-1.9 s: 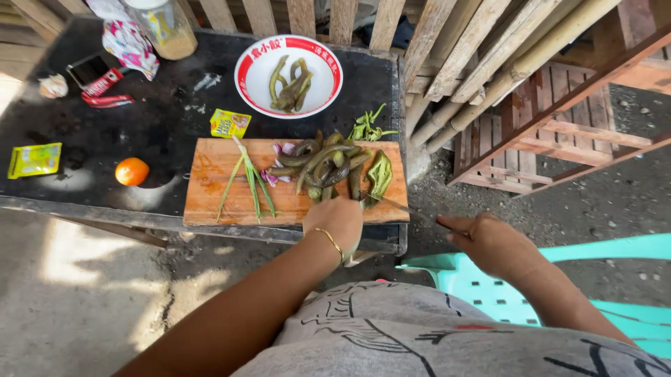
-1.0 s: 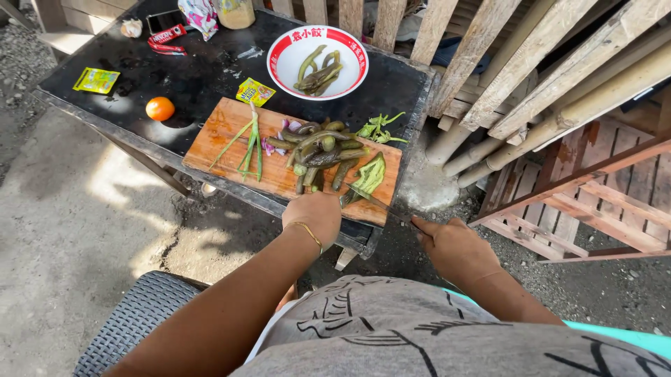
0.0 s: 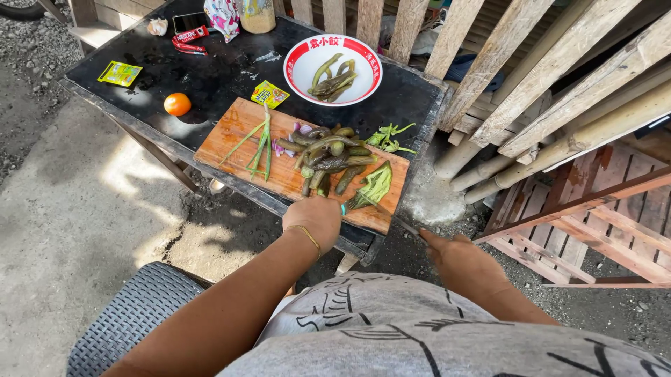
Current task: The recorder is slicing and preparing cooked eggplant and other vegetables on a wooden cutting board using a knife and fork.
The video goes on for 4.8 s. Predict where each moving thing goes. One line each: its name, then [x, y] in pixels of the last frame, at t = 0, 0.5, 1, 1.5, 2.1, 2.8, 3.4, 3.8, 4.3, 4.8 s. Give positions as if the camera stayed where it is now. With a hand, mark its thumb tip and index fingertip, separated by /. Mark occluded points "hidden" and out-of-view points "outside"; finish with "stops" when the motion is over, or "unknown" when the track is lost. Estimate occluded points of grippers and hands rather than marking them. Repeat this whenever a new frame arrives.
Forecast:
large kitchen knife: [414, 231] [425, 212] [420, 214] [415, 227] [421, 239] [413, 233] [428, 238] [426, 241] [432, 224] [445, 192]
metal fork: [343, 208] [342, 201] [348, 198] [349, 196] [351, 197] [339, 206] [340, 214] [343, 215] [340, 217] [337, 217]
left hand: [324, 222]/[326, 222] [325, 208]/[327, 209] [327, 212]/[326, 211] [328, 209]/[329, 208] [331, 208]/[335, 209] [320, 219]/[327, 215] [322, 228]/[326, 224] [323, 229]/[327, 227] [320, 229]/[328, 224] [317, 231]/[324, 224]
right hand: [436, 250]/[429, 229] [434, 217]/[443, 232] [430, 222]/[443, 230] [422, 237]/[430, 253] [418, 237]/[411, 253] [419, 241]/[425, 254] [442, 252]/[448, 258] [440, 254]/[450, 260] [441, 229]/[434, 220] [430, 202]/[428, 195]

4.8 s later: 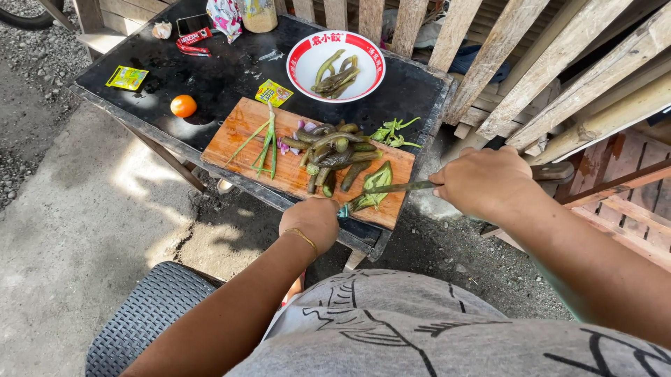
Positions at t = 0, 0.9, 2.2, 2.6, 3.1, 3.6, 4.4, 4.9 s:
large kitchen knife: [451, 182] [457, 201] [490, 207] [480, 205] [453, 225] [469, 220] [467, 197] [472, 250]
metal fork: [343, 210] [357, 189] [361, 204] [348, 212] [352, 202] [378, 176] [342, 170] [348, 190]
split-open green cooked eggplant: [374, 186] [376, 183] [380, 184] [379, 183] [374, 185] [393, 166] [339, 82] [339, 82]
left hand: [324, 224]/[331, 217] [340, 197]/[350, 193] [342, 211]/[348, 210] [335, 216]/[337, 227] [343, 207]/[337, 210] [360, 183]/[363, 183] [324, 169]/[324, 181] [335, 197]/[332, 200]
right hand: [435, 192]/[434, 185] [443, 201]/[459, 210] [468, 219]/[464, 204] [479, 203]/[485, 210] [446, 221]/[444, 233] [463, 216]/[462, 229] [469, 200]/[471, 209] [474, 255]/[478, 253]

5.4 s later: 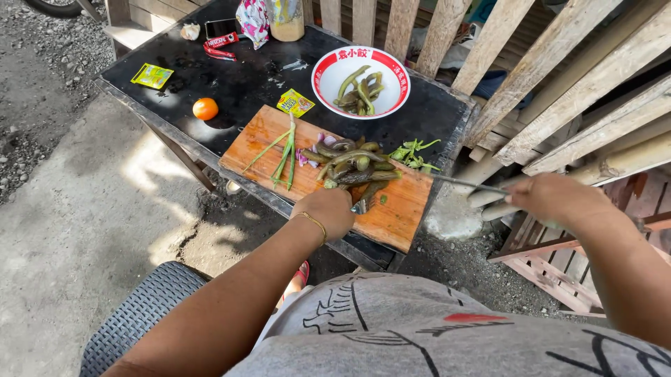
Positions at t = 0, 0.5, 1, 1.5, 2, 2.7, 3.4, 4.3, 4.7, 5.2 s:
large kitchen knife: [498, 190] [475, 211] [479, 227] [473, 235] [475, 225] [463, 226] [465, 235] [474, 219] [462, 216] [485, 222]
metal fork: [359, 207] [363, 197] [366, 198] [370, 198] [370, 199] [367, 203] [364, 207] [378, 183] hidden hidden
left hand: [349, 214]/[345, 213] [351, 202]/[347, 203] [358, 211]/[355, 211] [356, 203]/[352, 204] [356, 204]/[353, 207] [364, 206]/[362, 205] [346, 215]/[346, 216] [360, 190]/[359, 191] [357, 191]/[356, 193] [347, 198]/[347, 198]
right hand: [505, 201]/[500, 195] [476, 216]/[479, 220] [474, 229]/[483, 237] [468, 238]/[458, 217] [467, 224]/[453, 210] [455, 224]/[447, 207] [467, 237]/[458, 224] [467, 216]/[458, 207] [455, 213]/[447, 206] [479, 224]/[475, 220]

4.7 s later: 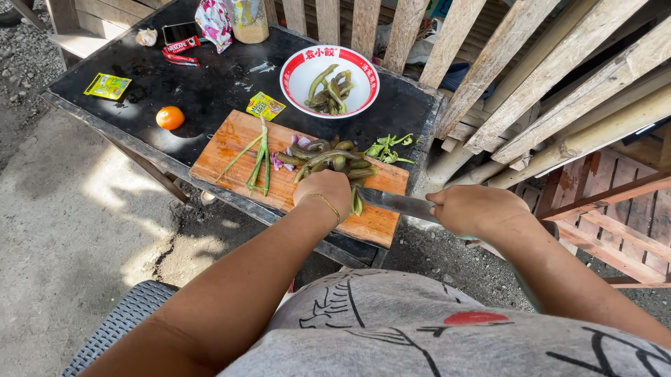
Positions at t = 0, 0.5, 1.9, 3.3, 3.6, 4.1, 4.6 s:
large kitchen knife: [440, 212] [462, 214] [400, 166] [396, 93] [390, 149] [358, 148] [361, 143]
metal fork: hidden hidden [337, 169] [323, 133] [295, 126] [311, 135] [324, 139]
short olive-green cooked eggplant: [356, 200] [359, 197] [376, 183] [320, 76] [320, 76] hidden hidden
dark purple cooked eggplant: hidden hidden hidden [337, 179] [337, 179] [337, 179] [348, 163]
left hand: [336, 194]/[336, 196] [327, 202]/[327, 202] [331, 176]/[327, 178] [312, 157]/[307, 155] [287, 136]/[281, 148] [316, 164]/[307, 163] [327, 172]/[318, 169]
right hand: [433, 209]/[425, 202] [457, 217]/[453, 214] [383, 175]/[390, 185] [370, 105]/[385, 114] [377, 149]/[385, 164] [338, 167]/[347, 162] [348, 165]/[354, 163]

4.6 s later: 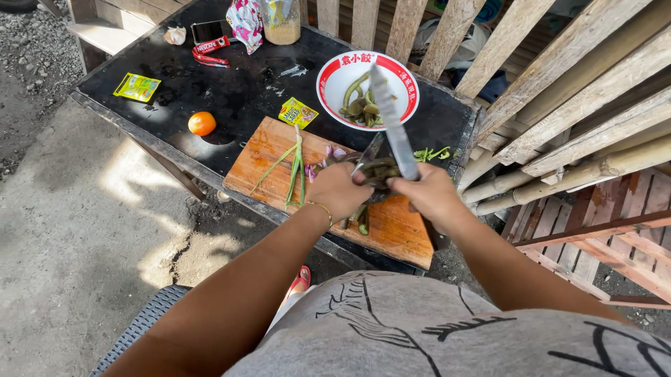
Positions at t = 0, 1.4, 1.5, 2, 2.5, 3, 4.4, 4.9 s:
large kitchen knife: [405, 162] [500, 262] [500, 256] [510, 252] [492, 234] [512, 245] [510, 257] [488, 133]
metal fork: [366, 156] [407, 222] [410, 219] [411, 215] [409, 219] [413, 222] [405, 232] [382, 102]
dark purple cooked eggplant: [380, 176] [410, 218] [414, 215] [417, 215] [414, 215] [419, 217] [409, 221] [389, 91]
left hand: [369, 191]/[357, 187] [386, 234]/[384, 237] [389, 233]/[388, 237] [391, 228]/[389, 229] [390, 232]/[387, 235] [390, 236]/[387, 237] [386, 239]/[380, 240] [371, 116]/[365, 115]
right hand: [391, 185]/[395, 181] [513, 274]/[498, 252] [511, 266]/[500, 248] [528, 258]/[508, 241] [516, 234]/[482, 221] [529, 251]/[507, 236] [515, 265]/[509, 269] [488, 143]/[491, 143]

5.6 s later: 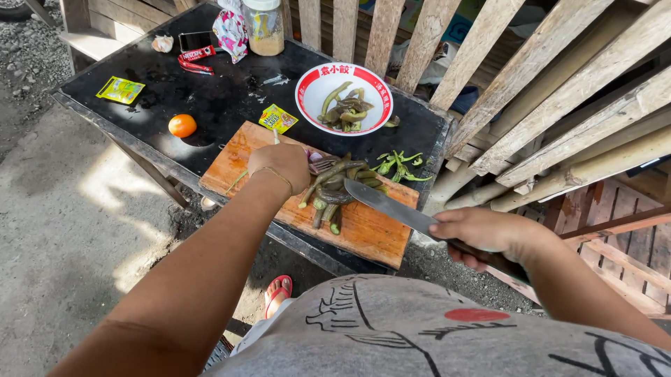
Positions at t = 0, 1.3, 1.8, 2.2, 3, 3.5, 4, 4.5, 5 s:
large kitchen knife: [432, 227] [487, 260] [485, 258] [477, 241] [494, 237] [505, 233] [495, 231] [487, 236] [462, 242]
metal fork: [318, 165] [361, 217] hidden hidden hidden hidden hidden hidden [376, 217]
long slender cooked eggplant: [323, 176] [384, 202] [391, 207] [404, 201] [406, 200] [395, 205] [396, 204] [391, 207] [389, 208]
left hand: [295, 173]/[293, 171] [344, 216]/[342, 219] [357, 208]/[354, 211] [375, 206]/[376, 202] [372, 215]/[373, 202] [369, 197]/[367, 192] [371, 201]/[373, 190] [368, 200]/[364, 195] [356, 225]/[352, 221]
right hand: [432, 231]/[435, 240] [484, 263]/[488, 275] [483, 263]/[478, 262] [479, 252]/[474, 237] [477, 238]/[466, 225] [491, 240]/[483, 220] [479, 234]/[470, 219] [486, 242]/[473, 227] [466, 255]/[457, 239]

